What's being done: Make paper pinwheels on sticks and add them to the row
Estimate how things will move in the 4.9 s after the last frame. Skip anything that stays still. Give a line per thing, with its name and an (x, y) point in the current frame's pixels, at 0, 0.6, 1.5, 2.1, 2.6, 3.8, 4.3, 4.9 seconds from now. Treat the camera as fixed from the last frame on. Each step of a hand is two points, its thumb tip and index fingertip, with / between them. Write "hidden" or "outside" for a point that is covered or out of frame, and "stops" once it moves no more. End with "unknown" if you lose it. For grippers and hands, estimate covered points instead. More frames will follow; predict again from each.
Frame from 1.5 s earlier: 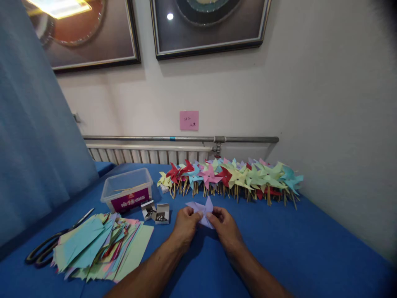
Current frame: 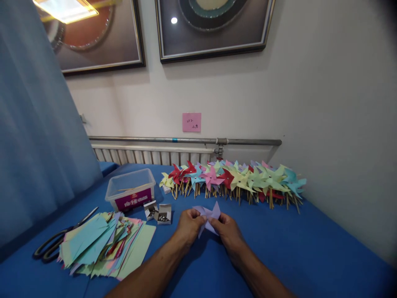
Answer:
left hand: (209, 216)/(203, 220) (209, 220)/(205, 220) (166, 219)/(165, 219) (170, 206)/(169, 206) (164, 208)/(168, 211) (162, 204)/(166, 204) (187, 220)/(192, 220) (186, 224)/(189, 226)

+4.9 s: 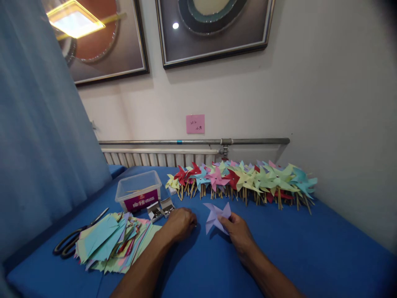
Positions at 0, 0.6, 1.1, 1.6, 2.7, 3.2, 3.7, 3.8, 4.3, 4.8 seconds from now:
left hand: (192, 224)/(195, 226) (193, 223)/(194, 227) (193, 225)/(195, 228) (193, 222)/(193, 225) (206, 221)/(211, 222) stops
right hand: (217, 215)/(215, 213) (217, 215)/(215, 213) (217, 215)/(216, 216) (217, 215)/(215, 213) (212, 215)/(210, 214) stops

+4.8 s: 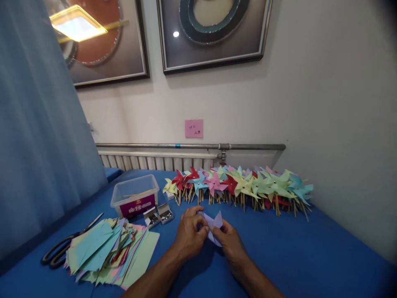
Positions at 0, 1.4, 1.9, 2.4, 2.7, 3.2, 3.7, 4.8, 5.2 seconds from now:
left hand: (204, 228)/(207, 229) (204, 225)/(206, 228) (204, 226)/(206, 228) (204, 226)/(206, 228) (204, 226)/(206, 229) (204, 227)/(206, 229) (204, 227)/(206, 230) (205, 227)/(205, 229) (206, 217)/(201, 218)
right hand: (207, 222)/(207, 221) (208, 222)/(206, 220) (208, 223)/(208, 224) (208, 224)/(209, 227) (208, 223)/(208, 224) (208, 224)/(208, 226) (208, 225)/(209, 228) (207, 224)/(208, 226) (211, 220)/(209, 217)

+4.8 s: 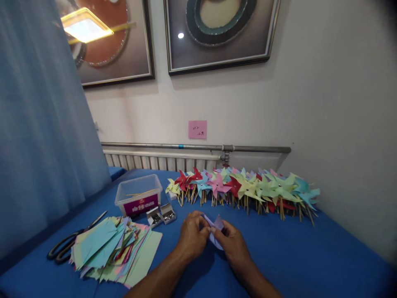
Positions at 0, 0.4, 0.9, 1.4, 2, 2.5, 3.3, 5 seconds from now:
left hand: (208, 228)/(208, 231) (210, 219)/(205, 219) (213, 229)/(209, 227) (217, 228)/(210, 229) (214, 229)/(210, 229) (213, 230)/(212, 230) (214, 228)/(209, 230) (208, 213)/(204, 228)
right hand: (210, 225)/(211, 228) (214, 222)/(212, 219) (211, 225)/(210, 226) (211, 226)/(210, 227) (210, 226)/(207, 224) (211, 227)/(208, 225) (211, 226)/(209, 225) (213, 225)/(212, 224)

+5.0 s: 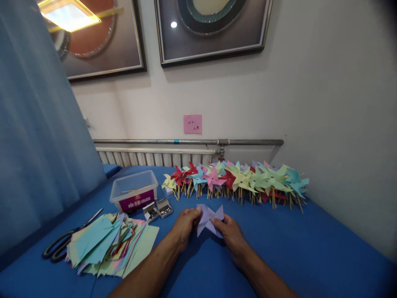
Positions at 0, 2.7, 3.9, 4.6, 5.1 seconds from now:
thin wooden stick: hidden (186, 197) (199, 223) stops
left hand: (203, 206)/(199, 220) (187, 196)/(187, 204) (200, 223)/(200, 224) stops

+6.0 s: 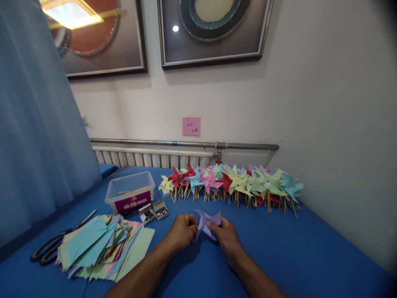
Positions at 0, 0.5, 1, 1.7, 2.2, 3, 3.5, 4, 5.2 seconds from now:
lavender paper pinwheel: (207, 223) (207, 223) (208, 222) (209, 222) (209, 222) (208, 222) (209, 222) (214, 217) (210, 200)
metal thumbtack: hidden hidden hidden hidden hidden (207, 221) (209, 221) (214, 216) (210, 199)
thin wooden stick: (195, 227) (197, 227) hidden hidden hidden hidden hidden (201, 225) (200, 213)
left hand: (198, 228)/(198, 228) (198, 228)/(199, 229) (196, 228)/(200, 230) (196, 229)/(201, 230) (196, 228)/(200, 229) (197, 228)/(201, 230) (197, 228)/(201, 230) (199, 228)/(199, 230) (196, 220)/(195, 224)
right hand: (205, 219)/(206, 219) (206, 219)/(206, 220) (206, 219)/(206, 219) (206, 219)/(206, 219) (206, 218)/(207, 218) (207, 218)/(208, 219) (207, 219)/(208, 218) (213, 214)/(214, 213) (228, 203)/(225, 200)

